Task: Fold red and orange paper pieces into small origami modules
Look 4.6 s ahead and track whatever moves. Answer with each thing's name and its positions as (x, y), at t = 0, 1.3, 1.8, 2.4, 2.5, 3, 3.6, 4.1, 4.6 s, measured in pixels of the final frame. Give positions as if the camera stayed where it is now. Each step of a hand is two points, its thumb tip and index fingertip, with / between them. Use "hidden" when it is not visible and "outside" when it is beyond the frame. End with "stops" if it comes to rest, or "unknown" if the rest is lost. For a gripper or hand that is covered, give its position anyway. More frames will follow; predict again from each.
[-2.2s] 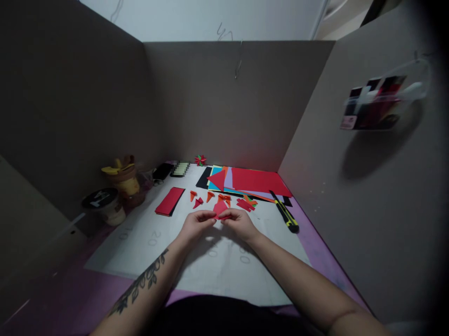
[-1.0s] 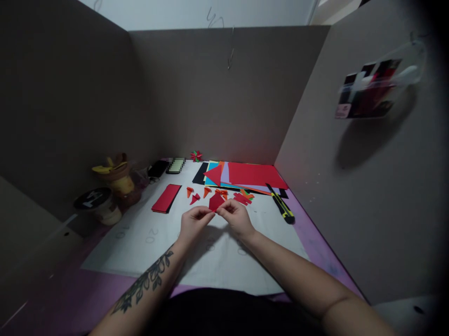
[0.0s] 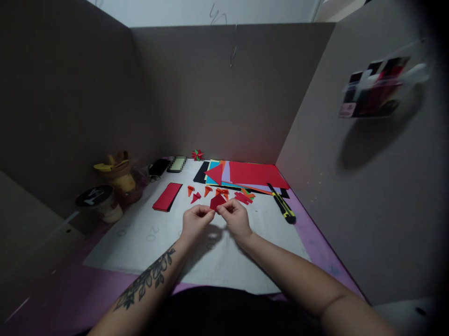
small red origami paper: (217, 202) (222, 201) (217, 202) (219, 201) (220, 201) (212, 197) (221, 203) (215, 214) (214, 208)
left hand: (214, 211)/(211, 214) (217, 213)/(214, 212) (215, 211)/(213, 216) (216, 210)/(215, 217) (216, 211)/(215, 217) (211, 207)/(210, 213) (206, 209)/(207, 206) (206, 223)/(220, 213) (215, 220)/(218, 214)
right hand: (218, 206)/(223, 210) (222, 202)/(231, 198) (223, 201)/(233, 196) (215, 207)/(218, 211) (217, 207)/(220, 211) (225, 199)/(227, 204) (221, 207)/(221, 204) (223, 214)/(222, 211) (223, 215)/(221, 212)

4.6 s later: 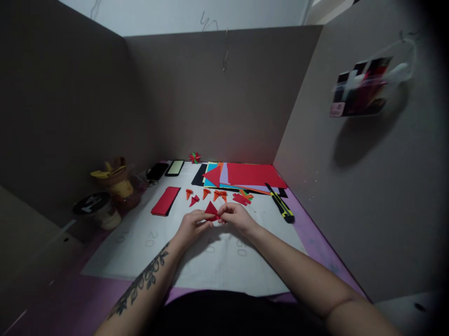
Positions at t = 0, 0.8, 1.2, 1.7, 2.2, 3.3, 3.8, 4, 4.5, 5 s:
left hand: (213, 223)/(216, 216) (213, 218)/(215, 218) (211, 213)/(212, 216) (210, 211)/(208, 215) (210, 210)/(208, 213) (214, 216)/(212, 214) (213, 214)/(213, 215) (214, 215)/(213, 214) (215, 215)/(211, 213) (214, 223)/(213, 222)

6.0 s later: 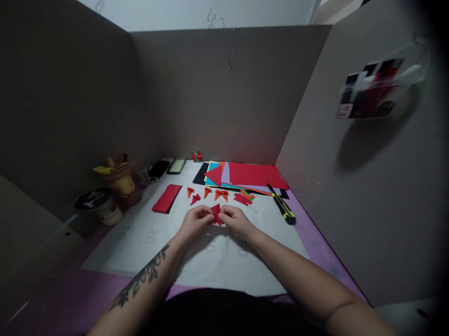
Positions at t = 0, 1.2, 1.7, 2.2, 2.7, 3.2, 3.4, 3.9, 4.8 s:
small red origami paper: (217, 214) (211, 218) (215, 212) (215, 208) (215, 230) stops
left hand: (215, 216)/(213, 215) (211, 211)/(207, 206) (210, 212)/(208, 204) (211, 212)/(210, 206) (211, 220)/(211, 216) (205, 219)/(207, 219) (210, 237)/(211, 230) (213, 239)/(211, 229) (214, 237)/(215, 234)
right hand: (220, 216)/(226, 220) (214, 218)/(215, 219) (211, 215)/(214, 215) (214, 215)/(218, 210) (213, 220)/(214, 222) (217, 219)/(217, 221) (216, 220)/(215, 223) (221, 225)/(212, 224) (221, 227)/(215, 230)

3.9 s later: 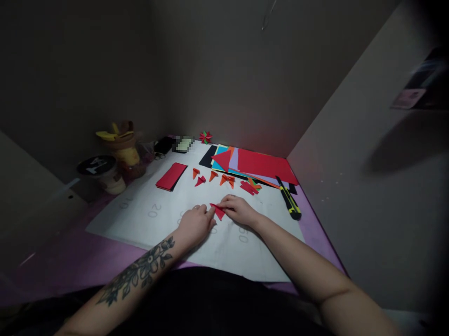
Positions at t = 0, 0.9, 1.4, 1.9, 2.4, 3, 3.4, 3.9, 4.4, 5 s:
left hand: (214, 221)/(213, 212) (216, 220)/(216, 217) (215, 221)/(216, 217) (215, 220)/(215, 218) (214, 220)/(214, 218) (214, 221)/(214, 218) (214, 220)/(214, 217) (205, 213)/(210, 208) (208, 212)/(208, 212) (210, 213)/(211, 212)

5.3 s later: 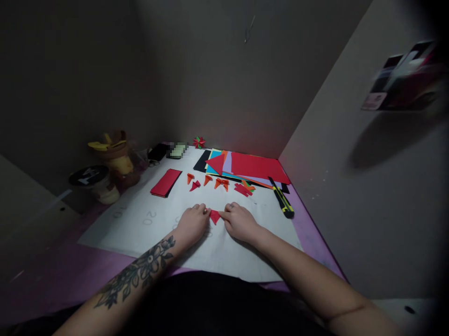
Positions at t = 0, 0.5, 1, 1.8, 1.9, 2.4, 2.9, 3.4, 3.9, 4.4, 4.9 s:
small red origami paper: (215, 217) (213, 217) (213, 214) (213, 215) (213, 215) (213, 216) (214, 217) (213, 191) (217, 199) stops
left hand: (206, 217)/(208, 215) (204, 218)/(209, 213) (203, 226)/(210, 222) (204, 225)/(211, 222) (204, 225)/(210, 222) (205, 225)/(211, 221) (210, 217)/(211, 210) (216, 197)/(210, 198) (218, 203)/(215, 208) (219, 204)/(216, 211) (219, 204)/(217, 207)
right hand: (225, 220)/(220, 218) (220, 220)/(211, 216) (221, 217)/(211, 213) (219, 209)/(216, 212) (218, 207)/(216, 212) (219, 212)/(214, 207) (217, 215)/(214, 213) (219, 196)/(220, 198) (220, 199)/(228, 205) (220, 201)/(226, 207) (218, 202)/(223, 209)

